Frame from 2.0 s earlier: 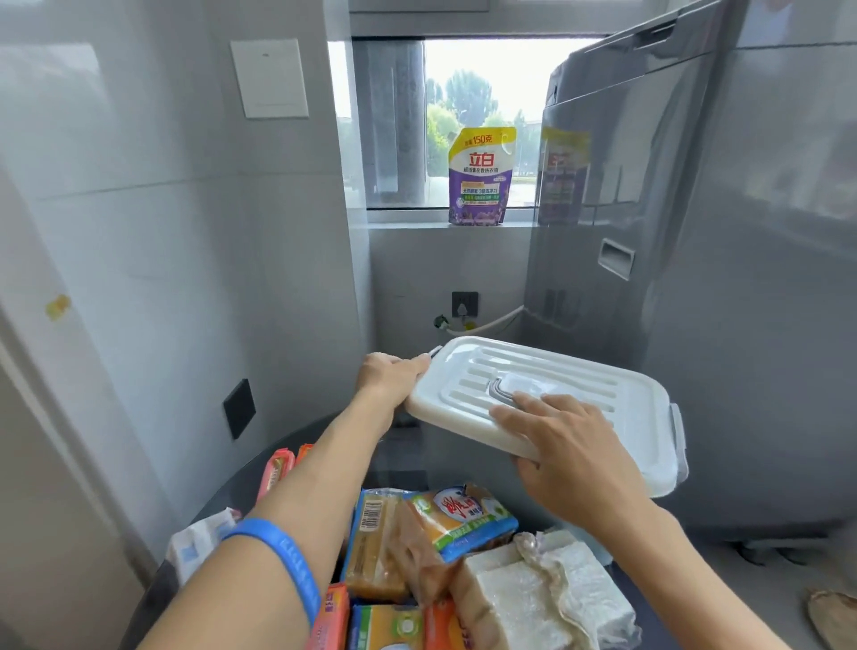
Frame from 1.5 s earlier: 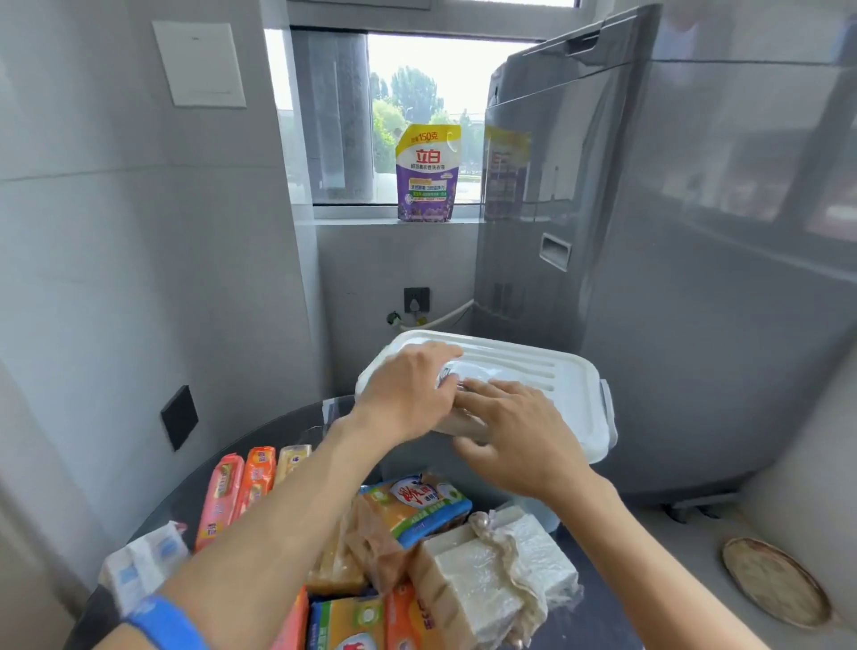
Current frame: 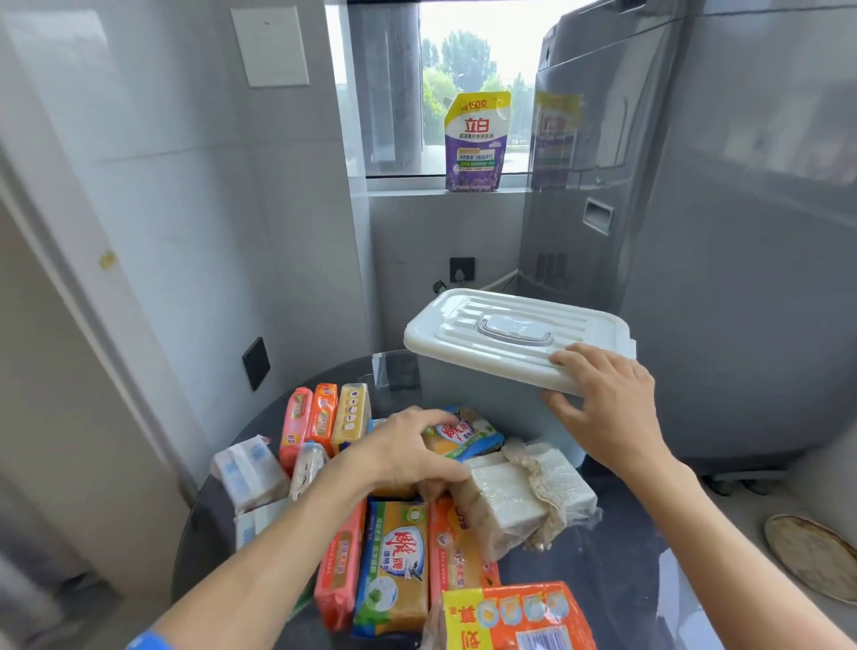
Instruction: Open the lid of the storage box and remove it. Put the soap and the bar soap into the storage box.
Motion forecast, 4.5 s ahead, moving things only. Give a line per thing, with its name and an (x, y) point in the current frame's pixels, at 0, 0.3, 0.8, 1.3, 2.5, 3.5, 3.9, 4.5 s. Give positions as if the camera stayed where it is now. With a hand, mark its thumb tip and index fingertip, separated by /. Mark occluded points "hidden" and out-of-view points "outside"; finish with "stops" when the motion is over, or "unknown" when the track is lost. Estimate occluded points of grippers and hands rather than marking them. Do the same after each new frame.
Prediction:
white storage box lid: (517, 335) (517, 337) (512, 341) (513, 298) (534, 345) (506, 427) stops
light blue storage box: (502, 399) (507, 404) (504, 418) (515, 393) (357, 239) (509, 346) (506, 356) (511, 359)
amber soap multipack with blue edge: (455, 440) (446, 432) (404, 496) stops
left hand: (463, 467)/(457, 417) (447, 461)/(450, 402) (467, 446)/(461, 405) (456, 364)/(458, 323) (338, 338)/(345, 324) (473, 358)/(475, 348) (458, 352)/(463, 331) (445, 354)/(459, 357)
right hand: (547, 396)/(554, 365) (541, 389)/(552, 362) (539, 403)/(550, 375) (558, 344)/(567, 333) (560, 406)/(571, 393) (618, 376)/(612, 320) (567, 371)/(573, 367) (579, 372)/(589, 381)

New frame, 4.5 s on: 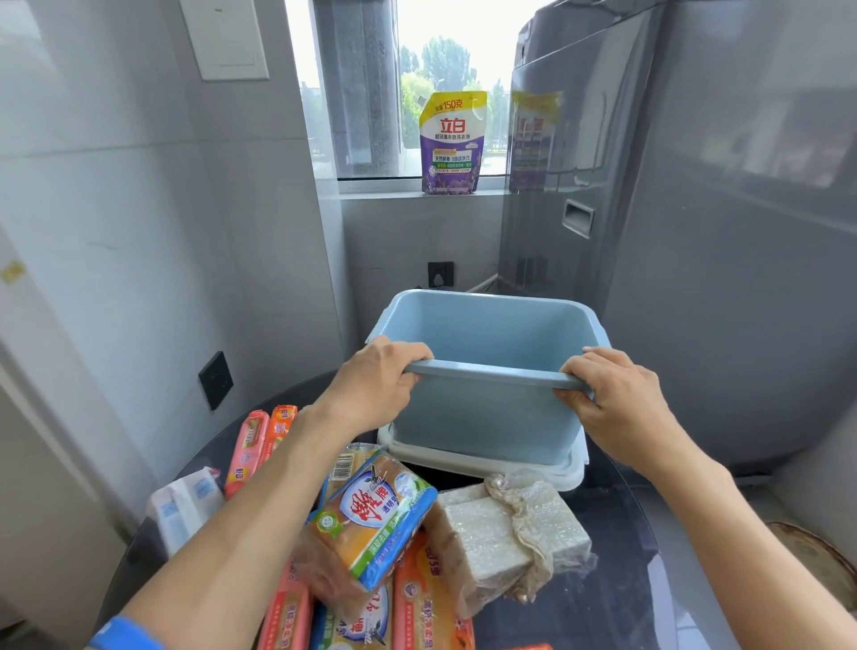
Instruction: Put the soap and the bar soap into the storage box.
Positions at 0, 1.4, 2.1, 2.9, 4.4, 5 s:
light blue storage box: (487, 375) (484, 373) (497, 384) (487, 372) (487, 372) (502, 388)
tied bundle of white soap bars: (509, 540) (509, 540) (483, 546) (536, 512) (532, 421) (479, 357)
left hand: (414, 372)/(430, 374) (394, 360)/(413, 349) (408, 381)/(422, 363) (542, 518)/(528, 435) (407, 335)/(411, 334) (397, 398)/(374, 351)
right hand: (562, 389)/(573, 400) (549, 388)/(557, 395) (508, 589)/(449, 482) (557, 520)/(518, 465) (539, 424)/(527, 389) (469, 342)/(486, 349)

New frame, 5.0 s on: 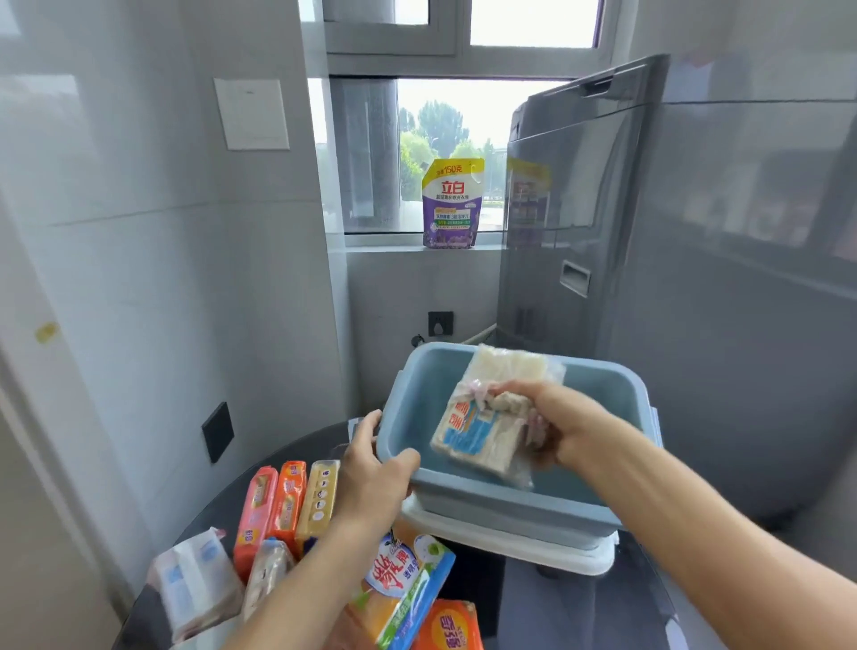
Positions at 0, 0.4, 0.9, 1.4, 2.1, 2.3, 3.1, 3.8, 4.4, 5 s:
light blue storage box: (520, 449) (515, 445) (519, 443) (523, 465) (533, 471) (533, 471) (519, 468) (527, 473) stops
tied bundle of white soap bars: (493, 415) (457, 440) (462, 443) (463, 457) stops
amber soap multipack with blue edge: (395, 583) (395, 583) (395, 583) (395, 583) (402, 566) (430, 520) (573, 389) (535, 469) stops
left hand: (412, 455)/(389, 408) (421, 455)/(391, 408) (428, 447)/(398, 408) (430, 423)/(410, 414) (421, 537)/(425, 478) (414, 496)/(440, 440) (465, 436)/(436, 395) (437, 456)/(425, 429) (437, 458)/(426, 433) (437, 475)/(428, 446)
right hand: (482, 400)/(498, 407) (435, 427)/(454, 439) (479, 438)/(488, 453) (450, 423)/(451, 416) (430, 535)/(432, 557) (450, 506)/(429, 491) (587, 360)/(592, 360) (533, 455)/(538, 469) (506, 483)/(539, 471) (552, 462)/(555, 492)

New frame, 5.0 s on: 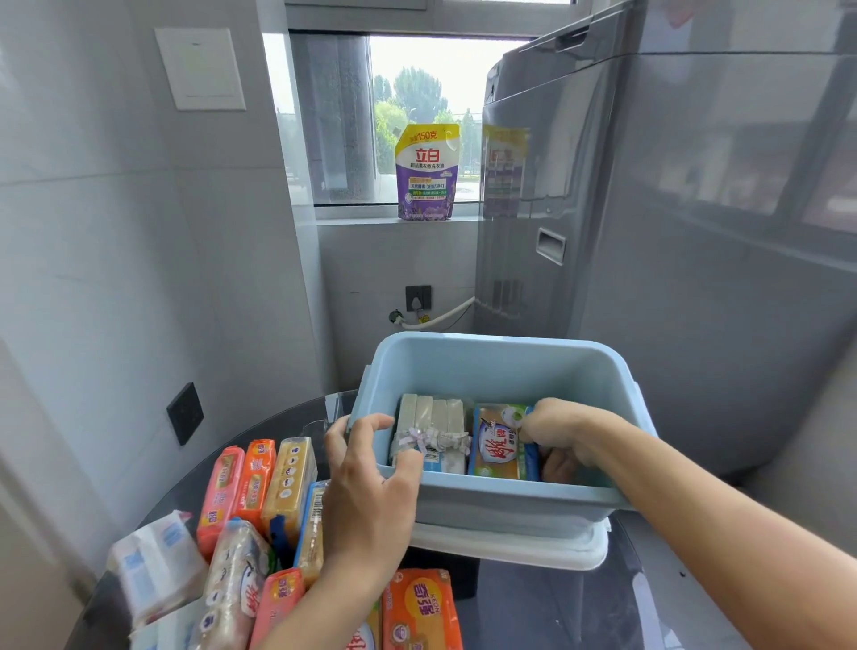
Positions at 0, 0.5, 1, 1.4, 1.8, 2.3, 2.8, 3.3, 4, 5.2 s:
light blue storage box: (502, 440) (499, 448) (506, 453) (505, 458) (519, 440) (502, 456) (480, 447) (488, 454) (495, 453) (509, 480)
amber soap multipack with blue edge: (505, 441) (507, 438) (507, 438) (507, 438) (507, 438) (507, 438) (507, 438) (507, 438) (507, 438) (510, 469)
orange Tide soap pack: outside outside outside outside (499, 533) (672, 429) (652, 434) (591, 414) (569, 467) (578, 477)
left hand: (407, 448)/(396, 419) (407, 416)/(401, 414) (408, 418)/(402, 439) (399, 417)/(383, 461) (382, 425)/(401, 430) (460, 374)/(459, 369) (585, 454)/(529, 471) (567, 482)/(510, 513) (542, 479)/(514, 498) (499, 501)/(437, 503)
right hand: (525, 431)/(529, 460) (520, 386)/(525, 383) outside/(391, 624) outside (522, 498)/(469, 492) (711, 375)/(619, 388) (681, 384)/(628, 389) (585, 378)/(621, 356) (565, 448)/(581, 449) (490, 488)/(478, 444)

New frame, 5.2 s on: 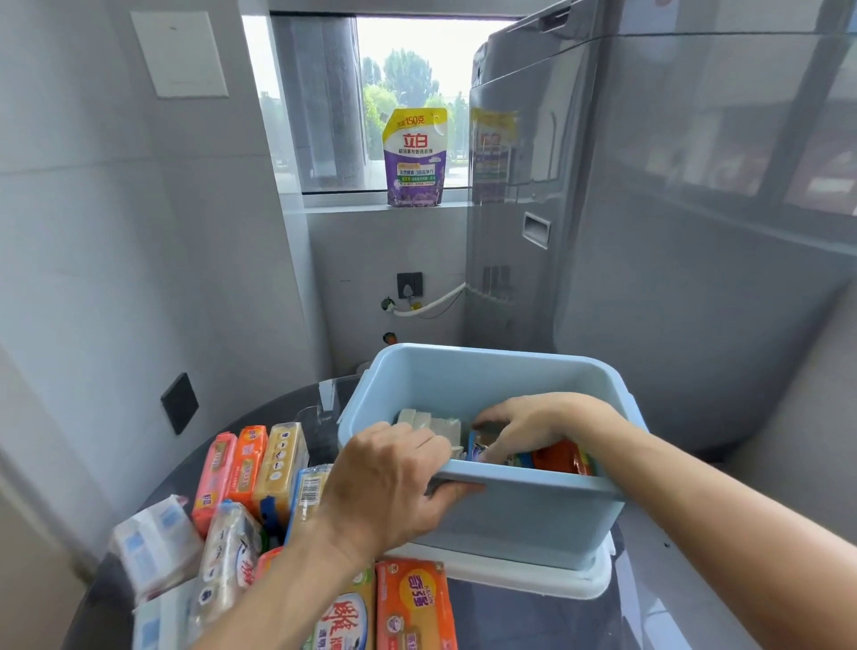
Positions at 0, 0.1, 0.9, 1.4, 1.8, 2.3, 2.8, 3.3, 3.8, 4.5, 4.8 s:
light blue storage box: (491, 456) (492, 458) (504, 444) (505, 445) (492, 458) (488, 445) (490, 446) (493, 452) (498, 455) (502, 446) (505, 446)
tan soap bar in blue-green wrapper: (225, 566) (225, 566) (225, 566) (200, 553) (397, 383) (512, 391) (508, 412) (514, 420) (511, 422) (516, 415) (516, 415)
orange-pink wrapped soap bar: (268, 562) (268, 562) (268, 562) (268, 562) (268, 562) (268, 562) (268, 562) (268, 562) (268, 562) (268, 562) (265, 604)
left hand: (482, 475)/(423, 478) (483, 478)/(425, 478) (244, 470)/(201, 485) (233, 488)/(218, 445) (389, 367)/(371, 322) (522, 480)/(453, 484) (512, 487)/(451, 479) (511, 479)/(447, 480) (512, 478)/(458, 480) (523, 463)/(462, 454) (453, 449)/(454, 424)
right hand: (476, 465)/(465, 424) (466, 465)/(456, 429) (432, 459)/(438, 449) (424, 477)/(423, 448) (435, 404)/(432, 362) (535, 387)/(522, 372) (557, 403)/(554, 408) (555, 415)/(549, 417) (546, 421)/(541, 432) (525, 398)/(498, 390) (479, 421)/(457, 402)

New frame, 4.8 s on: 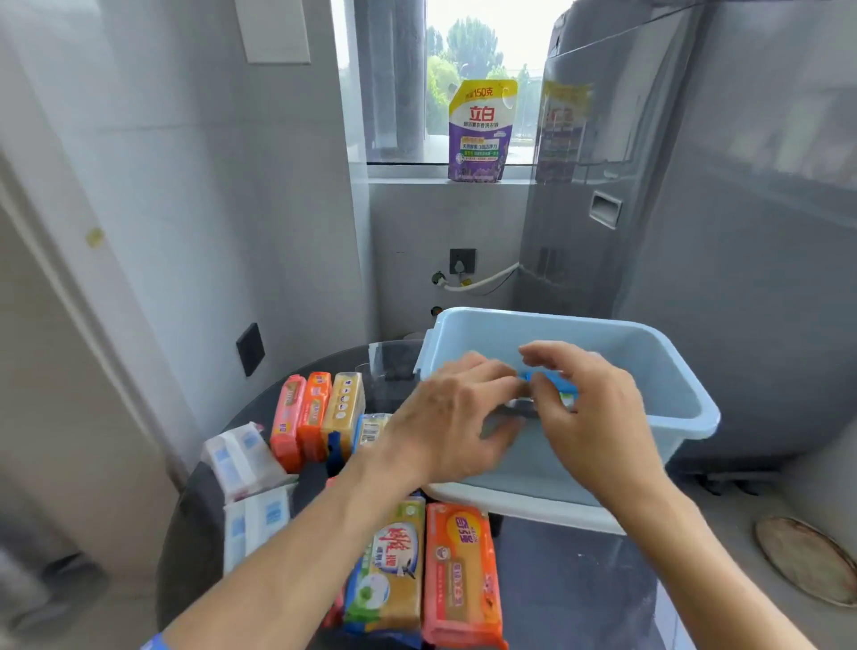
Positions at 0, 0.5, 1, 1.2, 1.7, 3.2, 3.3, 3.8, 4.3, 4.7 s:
orange-pink wrapped soap bar: (329, 553) (327, 575) (317, 463) (330, 421) (390, 359) (503, 357) (502, 358) (500, 355) (500, 359) (492, 359)
orange-pink wrapped soap bar: (462, 574) (460, 574) (478, 573) (497, 563) (530, 464) (580, 361) (580, 362) (572, 361) (577, 357) (569, 358)
left hand: (511, 406)/(513, 384) (376, 541)/(349, 476) (343, 451)/(346, 421) (345, 391)/(358, 399) (383, 361)/(373, 331) (470, 344)/(484, 334) (471, 345)/(483, 334) (461, 341)/(473, 337) (474, 355)/(476, 335) (408, 365)/(408, 344)
right hand: (539, 381)/(519, 362) (396, 567)/(449, 517) (459, 586)/(486, 522) (460, 566)/(475, 521) (506, 414)/(466, 439) (587, 354)/(572, 334) (590, 352)/(571, 337) (585, 341)/(561, 335) (594, 358)/(576, 334) (557, 326)/(548, 302)

